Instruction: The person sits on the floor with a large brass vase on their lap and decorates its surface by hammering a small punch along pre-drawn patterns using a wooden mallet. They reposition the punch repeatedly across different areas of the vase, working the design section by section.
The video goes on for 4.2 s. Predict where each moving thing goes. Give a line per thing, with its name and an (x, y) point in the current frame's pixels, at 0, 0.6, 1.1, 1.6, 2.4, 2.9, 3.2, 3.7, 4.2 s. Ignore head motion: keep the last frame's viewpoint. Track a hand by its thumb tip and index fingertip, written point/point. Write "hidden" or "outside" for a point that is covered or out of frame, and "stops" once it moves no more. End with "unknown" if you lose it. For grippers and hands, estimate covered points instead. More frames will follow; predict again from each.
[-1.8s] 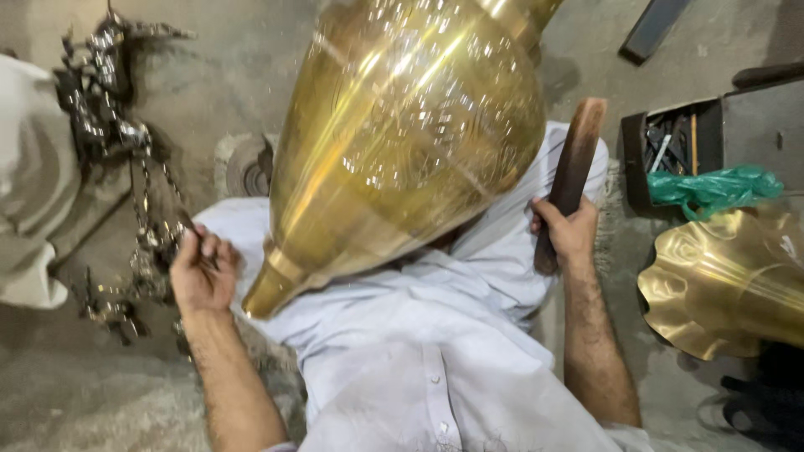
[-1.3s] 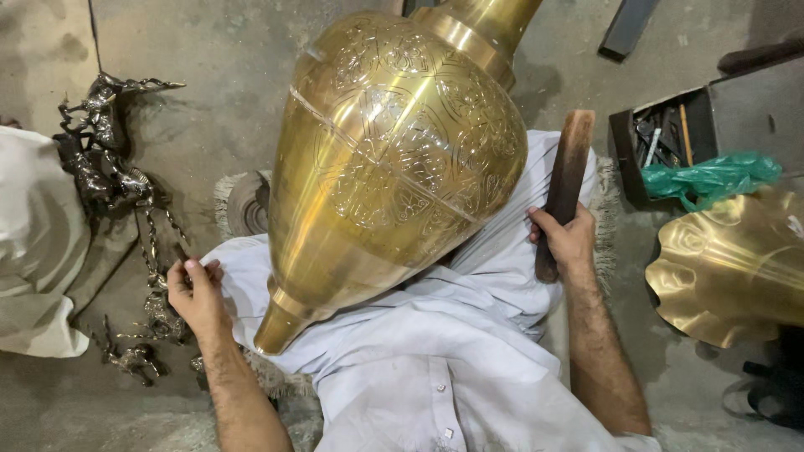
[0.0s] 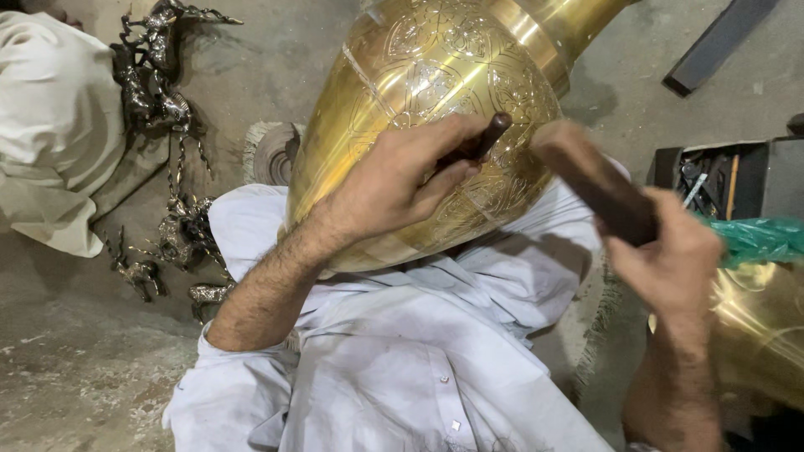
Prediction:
small dark metal punch: (487, 138) (499, 157) (367, 123) (486, 149) (431, 116) (396, 122) (366, 120) (192, 192) (197, 200)
flat wooden mallet stick: (601, 186) (643, 159) (576, 217) (571, 210) (580, 199) (579, 189) (580, 189) (574, 188) (570, 187)
left hand: (474, 169)/(489, 121) (478, 177)/(508, 136) (383, 156)/(380, 119) (468, 177)/(487, 131) (438, 153)/(442, 108) (405, 154)/(403, 107) (377, 151)/(372, 105) (217, 176)/(192, 160) (206, 180)/(195, 180)
right hand: (606, 219)/(633, 196) (632, 184)/(675, 151) (537, 217)/(551, 213) (535, 214)/(548, 206) (543, 197)/(556, 192) (542, 186)/(558, 182) (540, 183)/(556, 182) (537, 184)/(556, 183) (532, 180)/(552, 176)

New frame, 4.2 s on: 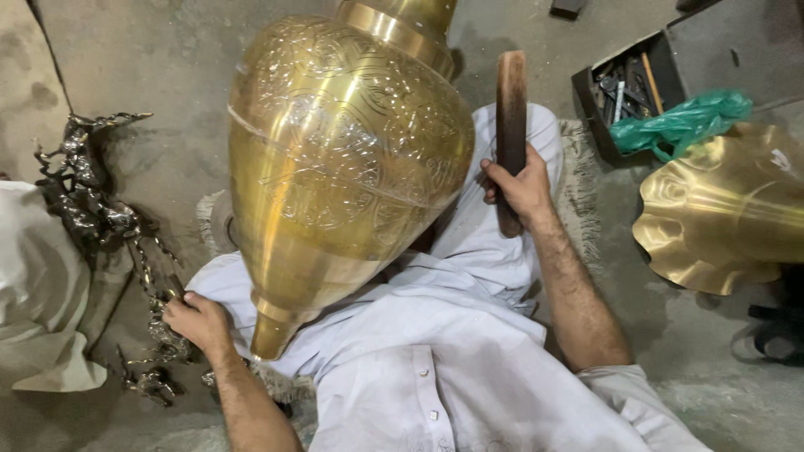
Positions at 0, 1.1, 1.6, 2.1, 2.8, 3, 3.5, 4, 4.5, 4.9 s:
small dark metal punch: (176, 293) (174, 291) (145, 224) (187, 182) (171, 198) (183, 201) (214, 207) (260, 192) (281, 176) (326, 147)
flat wooden mallet stick: (510, 142) (506, 142) (509, 145) (505, 147) (502, 146) (506, 145) (515, 141) (545, 141) (575, 142) (602, 137)
left hand: (176, 270)/(167, 274) (178, 271)/(160, 273) (161, 212)/(153, 206) (215, 196)/(198, 177) (200, 210)/(178, 186) (212, 211)/(186, 189) (244, 219)/(222, 201) (283, 208)/(261, 181) (298, 193)/(283, 166) (340, 179)/(318, 133)
right hand: (473, 150)/(491, 139) (471, 157)/(483, 143) (472, 155)/(486, 147) (472, 161)/(484, 152) (470, 157)/(483, 150) (473, 157)/(485, 149) (484, 149)/(493, 143) (515, 145)/(524, 146) (543, 177)/(549, 160) (566, 186)/(576, 167)

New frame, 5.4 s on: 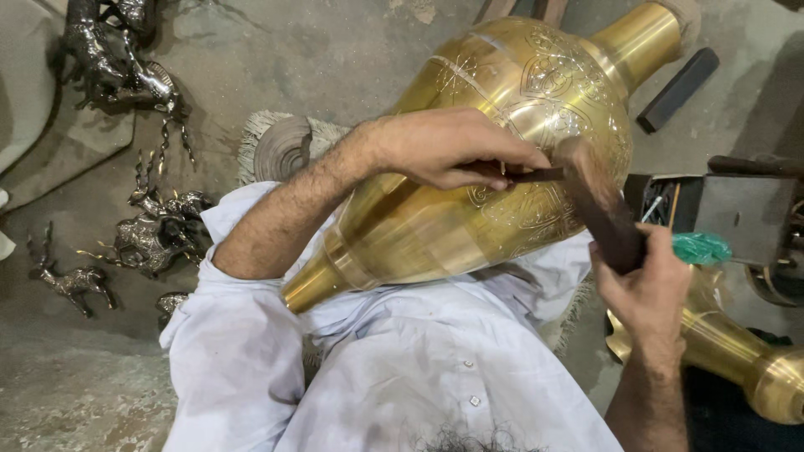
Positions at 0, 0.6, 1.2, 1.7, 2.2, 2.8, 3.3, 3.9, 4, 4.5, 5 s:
small dark metal punch: (530, 176) (539, 182) (507, 138) (459, 148) (441, 168) (406, 140) (428, 129) (409, 132) (410, 134) (419, 146) (426, 152)
flat wooden mallet stick: (605, 213) (626, 185) (583, 104) (523, 96) (432, 130) (639, 89) (642, 240) (656, 215) (656, 215) (649, 219) (639, 231)
left hand: (504, 193)/(549, 168) (503, 196)/(548, 174) (491, 168)/(497, 139) (463, 170)/(455, 143) (456, 173)/(442, 161) (421, 160)/(410, 134) (440, 157)/(435, 118) (423, 158)/(416, 122) (426, 160)/(418, 124) (433, 173)/(422, 134) (442, 179)/(434, 144)
right hand: (596, 248)/(632, 234) (597, 215)/(643, 198) (624, 162)/(649, 110) (602, 116)/(597, 61) (508, 100)/(508, 76) (590, 167)/(635, 82) (576, 260)/(592, 244) (586, 240)/(600, 222) (583, 242)/(598, 224) (592, 244)/(594, 241) (569, 256)/(577, 252)

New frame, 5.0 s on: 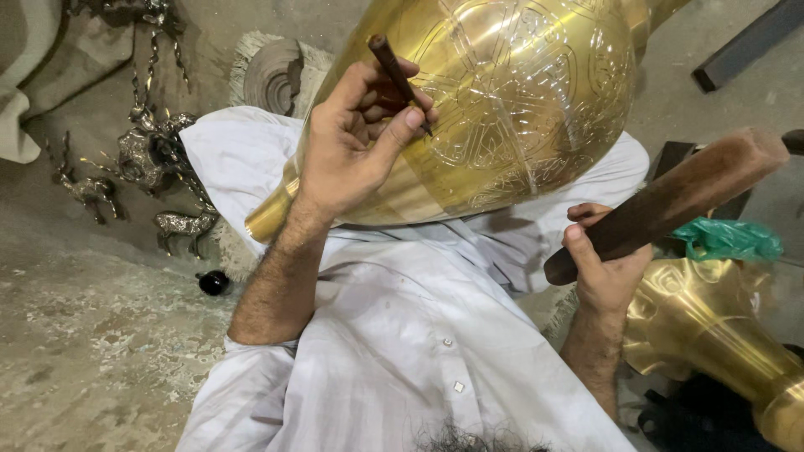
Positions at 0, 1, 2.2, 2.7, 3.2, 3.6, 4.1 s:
large engraved brass vase: (484, 85) (472, 93) (447, 98) (455, 101) (473, 90) stops
small dark metal punch: (400, 82) outside hidden outside (315, 1) (443, 51) (474, 57)
flat wooden mallet stick: (660, 208) (619, 188) (591, 157) (576, 145) (635, 213) (642, 189) (698, 154)
left hand: (415, 115)/(409, 73) outside outside outside (337, 21)/outside (448, 87)/(449, 36) (482, 105)/(481, 46)
right hand: (571, 228)/(583, 225) (587, 175)/(581, 172) (576, 131)/(555, 128) (565, 114)/(537, 110) (560, 205)/(582, 193) (587, 207)/(605, 196) (626, 197)/(661, 164)

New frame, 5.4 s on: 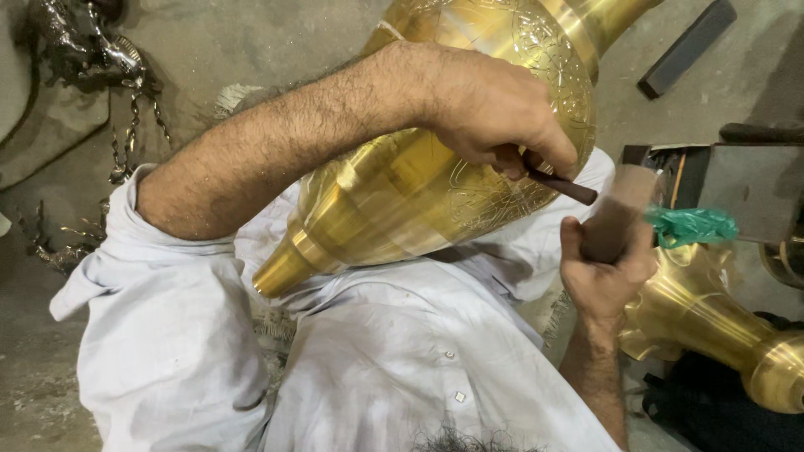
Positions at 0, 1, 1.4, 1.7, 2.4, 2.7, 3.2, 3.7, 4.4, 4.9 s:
small dark metal punch: (557, 183) (556, 157) (549, 151) (555, 149) (543, 120) (541, 118) (531, 97) (510, 82) (480, 77) (466, 79)
flat wooden mallet stick: (616, 216) (714, 191) (623, 161) (712, 154) (720, 88) (718, 78) (727, 65) (700, 14) outside outside
left hand: (512, 186)/(562, 181) (513, 166)/(558, 152) (515, 164)/(556, 147) (513, 159)/(564, 140) (507, 147)/(553, 107) (501, 144)/(552, 104) (502, 133)/(533, 85) (490, 125)/(504, 69) (481, 117)/(473, 72) (462, 124)/(453, 84)
right hand: (574, 224)/(610, 219) (604, 187)/(634, 179) (602, 181)/(642, 170) (604, 171)/(644, 161) (623, 149)/(665, 135) (622, 147)/(670, 127) (629, 118)/(681, 85) (634, 78)/(676, 34) (604, 23)/outside (578, 6)/outside

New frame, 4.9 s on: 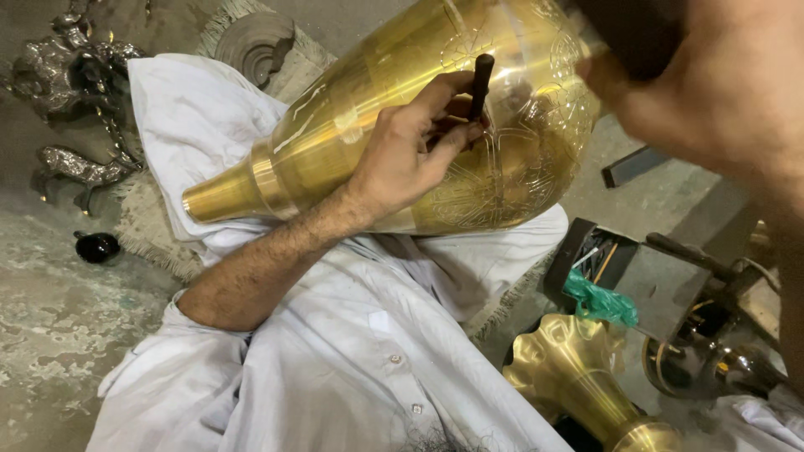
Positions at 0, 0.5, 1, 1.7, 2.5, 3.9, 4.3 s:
small dark metal punch: (480, 90) (462, 100) (442, 110) (430, 130) (418, 154) (460, 138) (472, 133)
flat wooden mallet stick: (638, 31) (574, 5) (511, 28) (425, 41) (542, 61) (530, 78) (564, 82)
left hand: (460, 131)/(467, 90) (448, 142)/(455, 97) (458, 141)/(445, 111) (448, 150)/(438, 133) (442, 159)/(424, 140) (463, 154)/(457, 135) (467, 154)/(471, 124)
right hand: (597, 68)/(630, 25) (582, 58)/outside (547, 52)/outside (515, 54)/(501, 12) (471, 94)/(465, 48) (556, 73)/(552, 43) (592, 97)/(592, 36)

